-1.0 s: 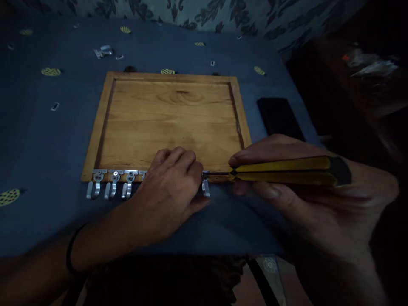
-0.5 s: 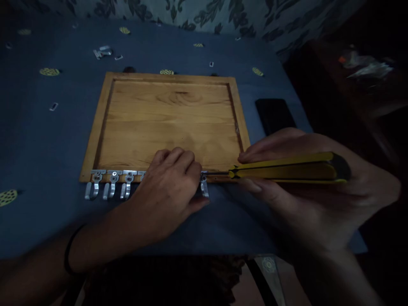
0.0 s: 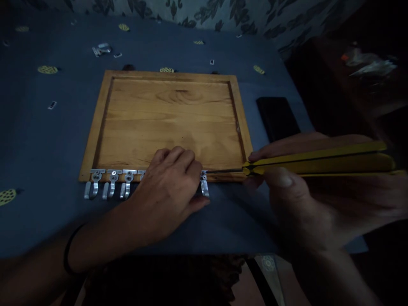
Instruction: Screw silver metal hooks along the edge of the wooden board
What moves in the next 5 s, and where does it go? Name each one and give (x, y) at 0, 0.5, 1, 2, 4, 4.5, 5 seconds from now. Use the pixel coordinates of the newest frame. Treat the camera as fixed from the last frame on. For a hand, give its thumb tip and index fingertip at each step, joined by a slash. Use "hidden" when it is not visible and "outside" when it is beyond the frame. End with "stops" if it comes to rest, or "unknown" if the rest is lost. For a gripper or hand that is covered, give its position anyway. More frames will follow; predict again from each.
yellow and black screwdriver: (301, 164) (287, 167) (286, 170) (299, 171) (295, 172) (291, 179) (283, 174)
right hand: (252, 165)/(262, 171) (234, 171)/(247, 167) (231, 176)/(247, 168) (246, 174)/(250, 162) (236, 163)/(250, 179) (241, 173)/(244, 171) (223, 176)/(238, 173)

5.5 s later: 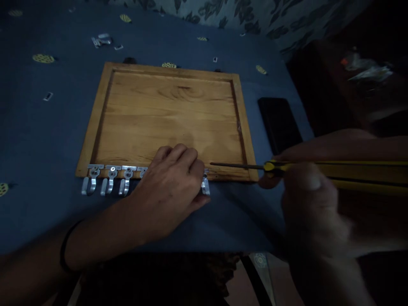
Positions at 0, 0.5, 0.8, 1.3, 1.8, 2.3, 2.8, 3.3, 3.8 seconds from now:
yellow and black screwdriver: (316, 173) (303, 172) (292, 170) (286, 169) (287, 162) (293, 166) (292, 164) (292, 162) (285, 162)
right hand: (260, 164)/(261, 172) (238, 165)/(255, 175) (233, 167)/(245, 173) (219, 165)/(243, 180) (232, 160)/(248, 157) (247, 170)/(261, 152) unknown

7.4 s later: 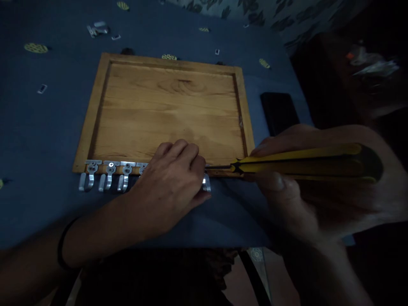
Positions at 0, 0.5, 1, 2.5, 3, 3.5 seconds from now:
yellow and black screwdriver: hidden (292, 160) (308, 159) hidden (315, 164) (302, 168)

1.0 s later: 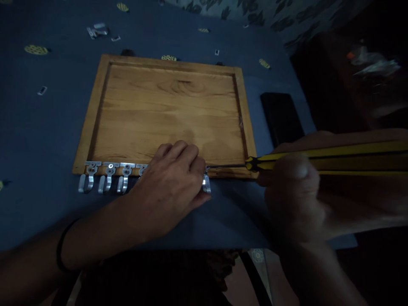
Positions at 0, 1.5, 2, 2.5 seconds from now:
yellow and black screwdriver: (311, 161) hidden (318, 165) (305, 169)

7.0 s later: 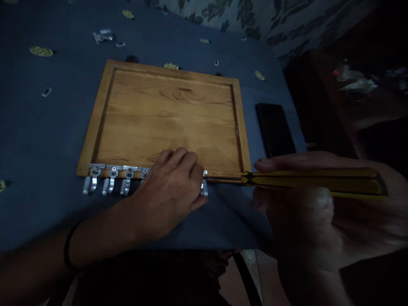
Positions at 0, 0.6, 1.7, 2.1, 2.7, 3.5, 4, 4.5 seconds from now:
yellow and black screwdriver: (304, 182) (300, 181) hidden hidden (296, 193) (291, 200) (296, 195) (300, 191)

